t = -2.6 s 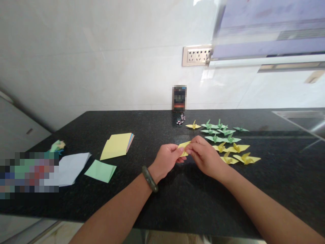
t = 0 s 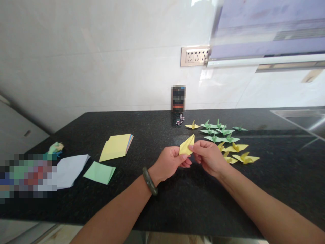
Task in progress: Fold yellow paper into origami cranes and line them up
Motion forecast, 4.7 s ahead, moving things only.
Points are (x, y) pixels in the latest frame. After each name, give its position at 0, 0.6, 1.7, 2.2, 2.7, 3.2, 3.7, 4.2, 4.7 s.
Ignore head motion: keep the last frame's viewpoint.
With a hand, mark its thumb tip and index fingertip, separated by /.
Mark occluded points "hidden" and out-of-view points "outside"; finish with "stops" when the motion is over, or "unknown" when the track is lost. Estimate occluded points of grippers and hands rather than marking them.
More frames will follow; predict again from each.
partly folded yellow origami paper: (187, 146) (187, 145) (188, 147) (180, 144) (184, 148) (184, 148) (184, 149) (184, 148) (183, 145)
left hand: (192, 155)/(190, 159) (191, 153)/(187, 160) (190, 151)/(191, 150) (181, 145)/(180, 152) (184, 147)/(183, 154) (185, 147)/(185, 145) (187, 148)/(187, 147) (189, 154)/(185, 145) (185, 148)/(183, 142)
right hand: (189, 146)/(197, 153) (186, 150)/(192, 154) (189, 145)/(193, 152) (188, 149)/(190, 150) (190, 154)/(185, 156) (189, 151)/(186, 153) (189, 150)/(187, 153) (188, 149)/(190, 135) (186, 150)/(186, 143)

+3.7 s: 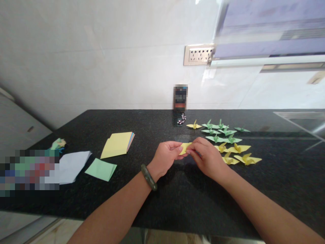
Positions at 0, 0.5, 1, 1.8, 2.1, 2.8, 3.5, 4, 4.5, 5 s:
left hand: (188, 147)/(188, 146) (191, 153)/(187, 144) (186, 147)/(185, 141) (187, 150)/(188, 144) (188, 152)/(190, 143) (190, 152)/(186, 144) (188, 152)/(186, 149) (186, 146)/(185, 151) (187, 147)/(188, 152) (187, 152)/(188, 156)
right hand: (190, 150)/(188, 152) (189, 149)/(192, 135) (187, 149)/(187, 143) (187, 150)/(188, 151) (190, 148)/(193, 152) (187, 151)/(192, 154) (188, 149)/(188, 149) (183, 153)/(186, 157) (185, 148)/(187, 153) (189, 152)/(195, 161)

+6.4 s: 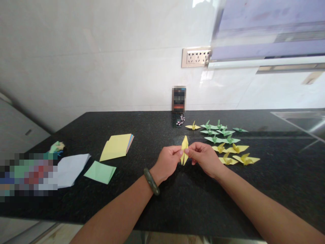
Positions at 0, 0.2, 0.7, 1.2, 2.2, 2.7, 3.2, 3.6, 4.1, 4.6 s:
partly folded yellow origami paper: (184, 150) (185, 150) (185, 149) (186, 153) (188, 147) (184, 145) stops
left hand: (187, 151)/(189, 157) (188, 150)/(191, 154) (190, 153)/(188, 155) (191, 156)/(190, 160) (194, 156)/(193, 157) (187, 146)/(188, 152) (184, 146)/(189, 145) (183, 146)/(187, 148) (186, 146)/(191, 145) (184, 146)/(189, 145)
right hand: (184, 151)/(189, 154) (186, 148)/(189, 154) (187, 148)/(187, 154) (189, 145)/(193, 154) (187, 149)/(193, 155) (186, 147)/(189, 146) (186, 144)/(188, 145) stops

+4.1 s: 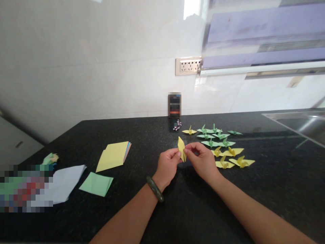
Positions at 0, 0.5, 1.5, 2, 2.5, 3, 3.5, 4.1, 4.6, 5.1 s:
partly folded yellow origami paper: (182, 149) (182, 149) (182, 148) (184, 148) (182, 146) (182, 146) (181, 146) (182, 148) (188, 150) (188, 150)
left hand: (184, 152)/(188, 151) (182, 152)/(186, 150) (181, 152)/(186, 153) (181, 152)/(185, 152) (180, 154)/(183, 154) (179, 153)/(184, 153) (180, 153)/(182, 153) (179, 153)/(182, 153) (182, 155)/(186, 155) (183, 156)/(187, 157)
right hand: (186, 150)/(185, 150) (185, 150)/(186, 150) (185, 150)/(186, 152) (186, 151)/(187, 155) (185, 152)/(183, 157) (184, 152)/(181, 156) (185, 154)/(182, 156) (186, 154)/(186, 156) stops

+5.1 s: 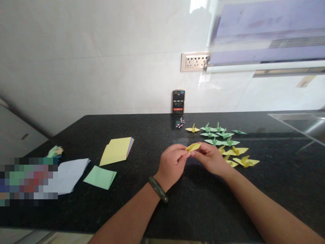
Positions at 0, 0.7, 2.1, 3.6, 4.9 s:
partly folded yellow origami paper: (192, 148) (191, 150) (189, 150) (187, 155) (184, 154)
left hand: (187, 153)/(191, 155) (186, 149)/(186, 147) (187, 153)/(188, 154) (191, 152)/(190, 157) (188, 151)/(186, 152)
right hand: (190, 153)/(189, 153) (190, 154)/(190, 155) (190, 150)/(193, 155) (188, 155)/(192, 160) (188, 154)/(184, 150)

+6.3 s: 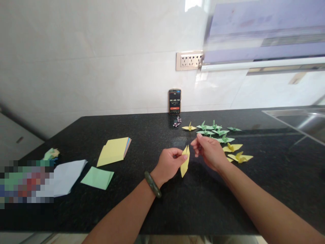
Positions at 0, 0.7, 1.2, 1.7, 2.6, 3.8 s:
partly folded yellow origami paper: (185, 161) (185, 163) (177, 151) (179, 156) (184, 155) (181, 151)
left hand: (189, 156)/(187, 160) (190, 157)/(186, 162) (178, 144)/(177, 149) (182, 148)/(180, 152) (187, 150)/(186, 152) (183, 150)/(182, 150)
right hand: (195, 136)/(192, 145) (184, 149)/(189, 158) (182, 154)/(184, 155) (184, 157)/(177, 157) (183, 150)/(185, 155) (184, 151)/(187, 156)

